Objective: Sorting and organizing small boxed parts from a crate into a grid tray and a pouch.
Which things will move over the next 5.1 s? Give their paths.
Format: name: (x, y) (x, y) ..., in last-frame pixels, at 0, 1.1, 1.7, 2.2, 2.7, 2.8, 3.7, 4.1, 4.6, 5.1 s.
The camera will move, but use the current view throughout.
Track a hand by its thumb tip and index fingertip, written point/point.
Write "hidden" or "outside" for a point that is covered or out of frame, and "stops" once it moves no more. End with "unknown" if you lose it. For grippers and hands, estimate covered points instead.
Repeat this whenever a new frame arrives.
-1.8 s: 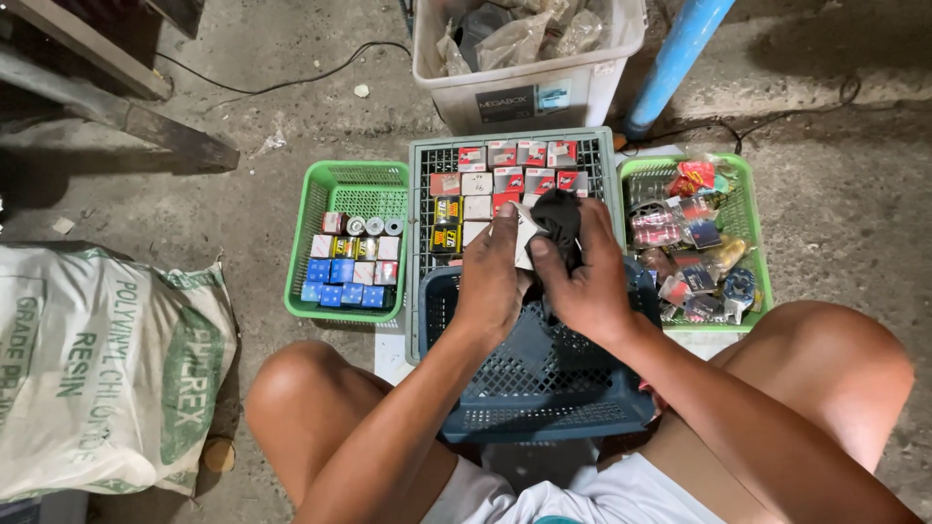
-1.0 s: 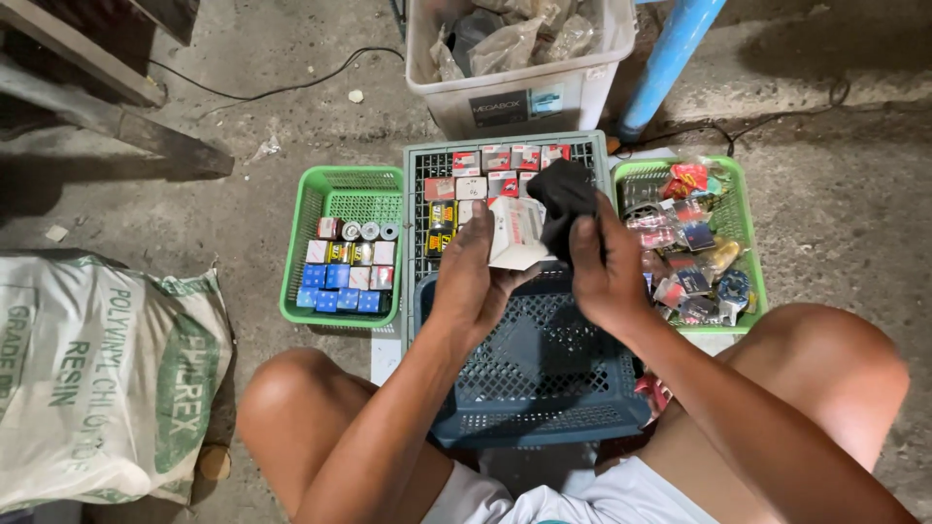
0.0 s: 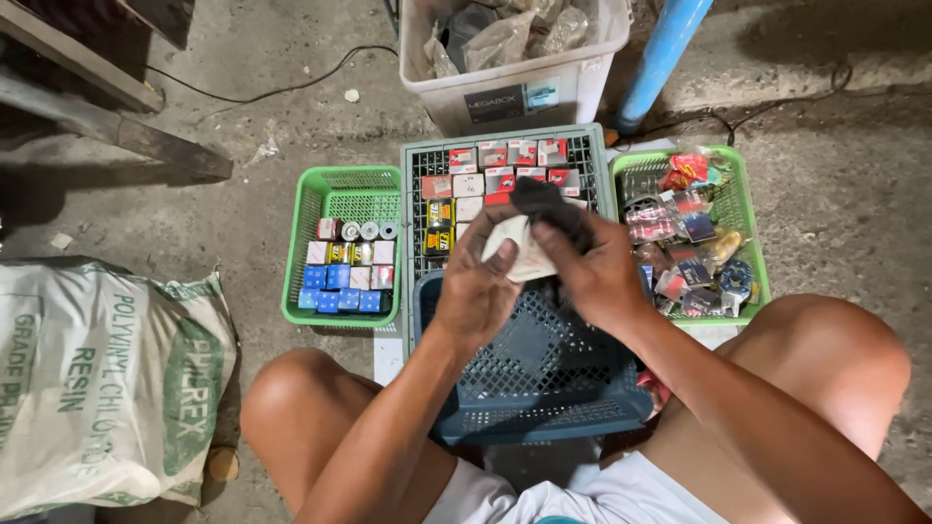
small white cardboard box: (520, 249) (517, 242) (490, 227) (493, 231) (509, 234) (515, 239) (510, 243) (503, 234) (506, 240) (519, 245)
black wiping cloth: (546, 211) (552, 213) (517, 230) (526, 228) (539, 229) (544, 224) (527, 219) (519, 232) (561, 228) (545, 225)
left hand: (509, 234)/(520, 206) (487, 209)/(524, 223) (466, 202)/(496, 213) (465, 213)/(502, 196) (496, 217)/(524, 224) (495, 219)/(532, 230) (479, 210)/(519, 225) (480, 206)/(516, 217) (474, 205)/(517, 214) (485, 210)/(524, 232)
right hand: (536, 240)/(529, 230) (531, 224)/(530, 214) (509, 266)/(524, 256) (527, 252)/(515, 236) (542, 239)/(530, 226) (548, 227)/(538, 216) (553, 240)/(525, 235) (540, 251)/(521, 252) (561, 233)/(558, 182) (539, 225)/(536, 211)

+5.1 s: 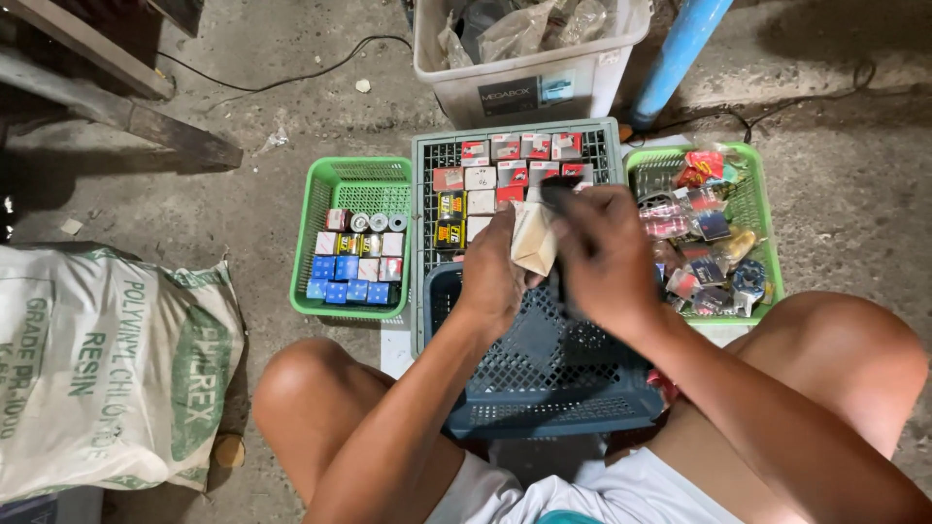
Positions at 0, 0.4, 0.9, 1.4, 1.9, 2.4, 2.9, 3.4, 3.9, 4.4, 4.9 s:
small white cardboard box: (533, 239) (501, 220) (484, 277) (461, 302) (456, 296) (458, 299) stops
black wiping cloth: (562, 218) (525, 304) (513, 336) (501, 339) (497, 335) (500, 276) (515, 243) (525, 238) (567, 190) (549, 173) (540, 188)
worn red and white box: (447, 179) (447, 179) (447, 179) (447, 179) (447, 179) (447, 179) (446, 182) (448, 166) (538, 186) (513, 201) (500, 201)
left hand: (500, 201)/(539, 226) (483, 200)/(497, 195) (504, 307)/(465, 271) (474, 324)/(431, 294) (469, 325)/(451, 324) (464, 253)/(453, 249) (440, 194)/(441, 169) (440, 180)/(431, 162) (538, 225)/(519, 171) (520, 213)/(523, 164) (451, 180)/(493, 168)
right hand: (556, 219)/(553, 204) (527, 274)/(528, 269) (502, 278)/(496, 283) (490, 320)/(489, 307) (489, 328)/(482, 311) (505, 276)/(503, 264) (517, 239)/(518, 223) (531, 228)/(531, 214) (571, 170)/(564, 158) (545, 211)/(536, 179) (520, 234)/(527, 204)

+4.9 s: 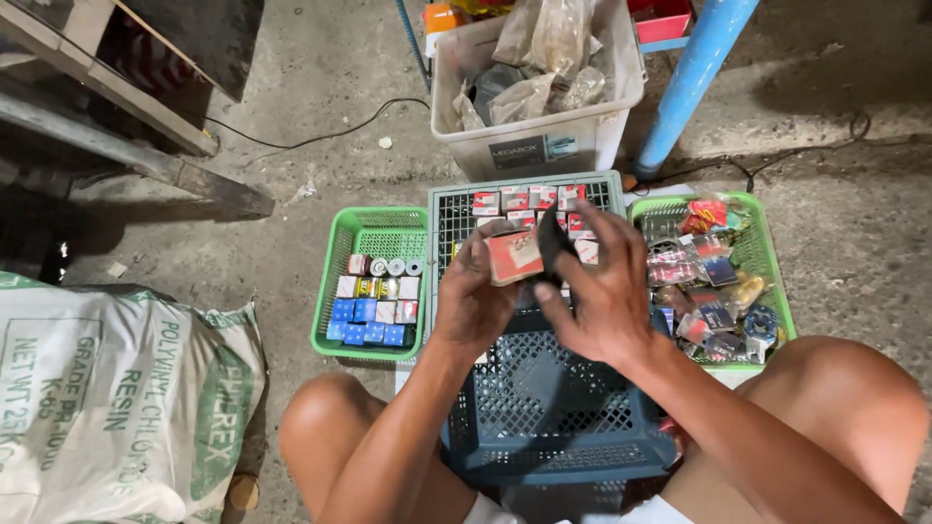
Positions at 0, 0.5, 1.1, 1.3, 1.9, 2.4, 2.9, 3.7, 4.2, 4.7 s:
black wiping cloth: (552, 245) (533, 274) (566, 261) (568, 260) (525, 262) (550, 297) (555, 305) (541, 304) (549, 314) (548, 314)
worn red and white box: (514, 256) (487, 243) (505, 260) (508, 266) (500, 275) (526, 290) (528, 287) stops
left hand: (468, 240)/(507, 226) (443, 227)/(475, 211) (473, 262)/(498, 216) (478, 266)/(506, 224) (467, 235)/(504, 238) (498, 239)/(532, 252) (507, 238)/(537, 250) (503, 237)/(528, 251) stops
right hand: (534, 288)/(540, 259) (535, 275)/(534, 250) (580, 238)/(577, 230) (581, 240)/(573, 235) (518, 301)/(515, 286) (536, 273)/(539, 259) (541, 260)/(543, 254) (532, 296)/(525, 297) (534, 285)/(533, 282) (529, 287)/(527, 282)

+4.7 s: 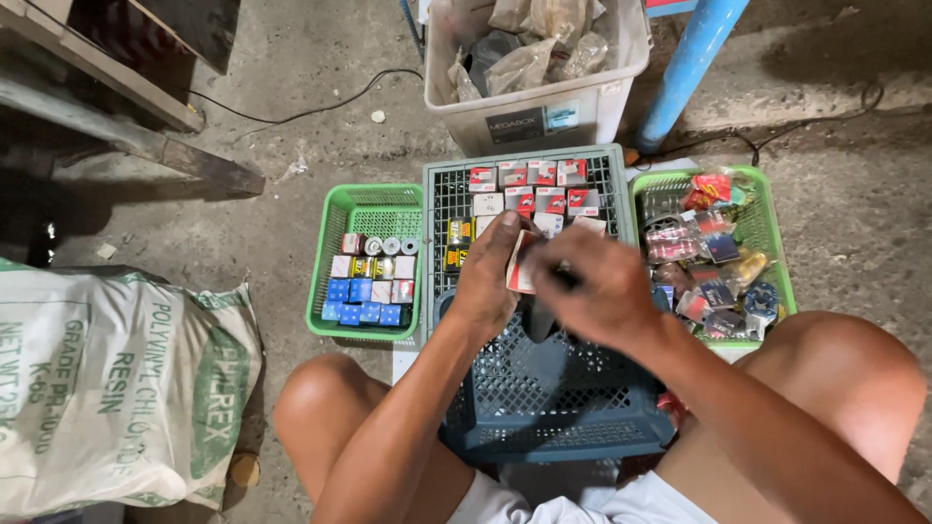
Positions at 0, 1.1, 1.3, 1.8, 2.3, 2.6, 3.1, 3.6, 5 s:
black wiping cloth: (549, 294) (562, 283) (564, 277) (566, 284) (563, 283) (562, 286) (553, 295) (562, 298) (537, 287)
left hand: (507, 212)/(531, 231) (515, 216)/(541, 235) (507, 216)/(535, 236) (506, 219)/(535, 237) (491, 209)/(528, 227) (485, 211)/(523, 228) (484, 210)/(519, 229) (488, 213)/(523, 228) (474, 212)/(507, 225)
right hand: (530, 266)/(528, 261) (540, 245)/(551, 238) (540, 248)/(553, 242) (539, 251)/(551, 247) (543, 240)/(553, 218) (550, 241)/(562, 233) (532, 263)/(555, 267) (542, 253)/(566, 261) (523, 286)/(517, 273)

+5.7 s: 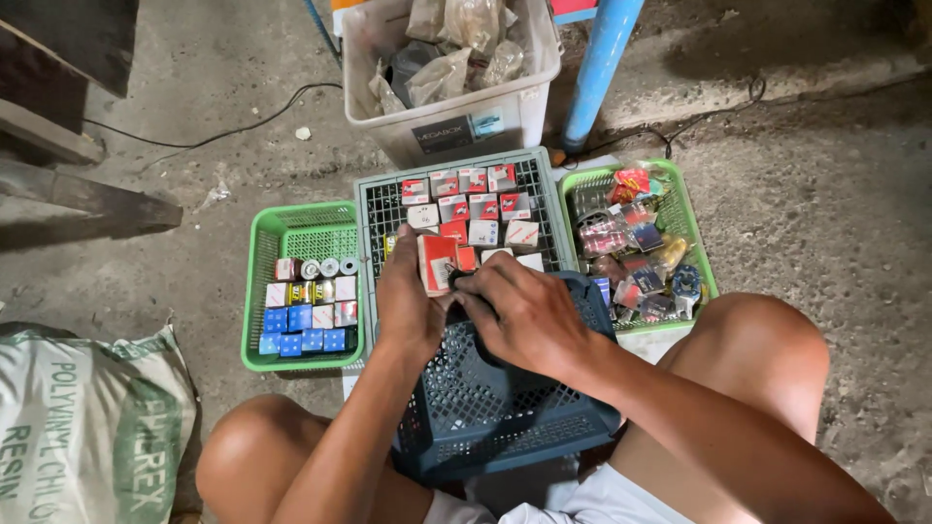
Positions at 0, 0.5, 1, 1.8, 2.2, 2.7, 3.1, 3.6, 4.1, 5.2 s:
black wiping cloth: (466, 288) (471, 287) (479, 329) (503, 323) (498, 313) (494, 293) stops
worn red and white box: (438, 263) (441, 264) (468, 274) (472, 280) (468, 266) (460, 266) (468, 276) (456, 269) (461, 272) (465, 270)
left hand: (398, 231)/(437, 239) (397, 235)/(438, 236) (425, 259)/(454, 262) (448, 263)/(477, 269) (436, 255)/(466, 260) (430, 247)/(463, 250) (429, 246)/(466, 244) (455, 240)/(459, 231) (451, 238)/(463, 237) (452, 240)/(468, 240)
right hand: (464, 293)/(465, 291) (466, 293)/(463, 289) (462, 312)/(458, 306) (477, 286)/(482, 274) (473, 287)/(482, 280) (468, 288)/(479, 278) (502, 233)/(500, 237) (477, 285)/(489, 258) (482, 274)/(498, 257) (482, 260)/(497, 247)

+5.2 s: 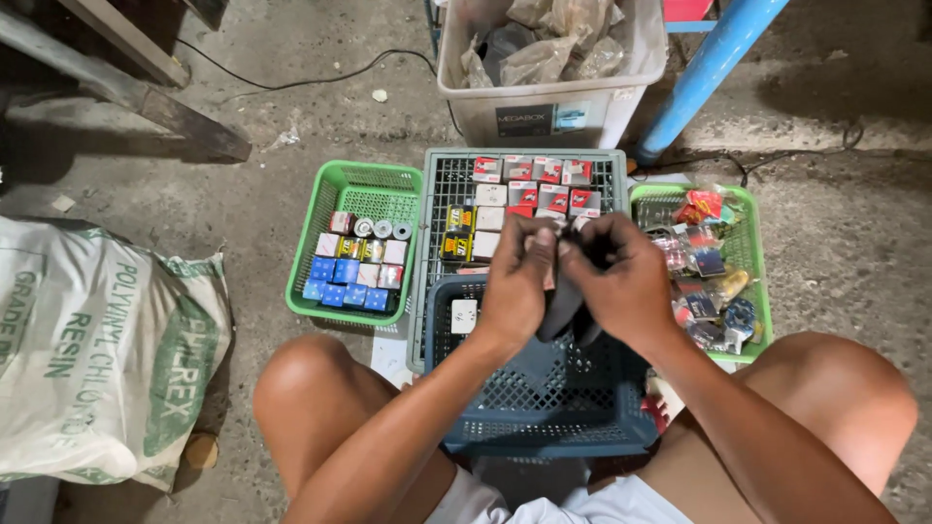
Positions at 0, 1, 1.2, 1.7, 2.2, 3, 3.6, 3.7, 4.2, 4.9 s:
black wiping cloth: (569, 291) (599, 307) (606, 300) (600, 264) (544, 249) (589, 273) (598, 279) (599, 292) (600, 282) (635, 299)
worn red and white box: (545, 262) (563, 261) (566, 258) (550, 244) (526, 240) (553, 251) (563, 261) (563, 252) (573, 256) (586, 288)
left hand: (539, 229)/(554, 232) (592, 279)/(584, 222) (593, 279)/(588, 219) (569, 265)/(549, 205) (552, 256)/(536, 196) (587, 260)/(561, 208) (575, 275)/(562, 222) (583, 266)/(571, 212) (572, 267)/(573, 215) (596, 326)/(602, 288)
right hand: (559, 255)/(578, 246) (572, 258)/(575, 232) (576, 273)/(575, 239) (619, 218)/(612, 224) (550, 285)/(538, 263) (579, 260)/(581, 249) (588, 244)/(595, 246) (592, 240)/(599, 232) (564, 272)/(576, 236) (641, 255)/(631, 209)

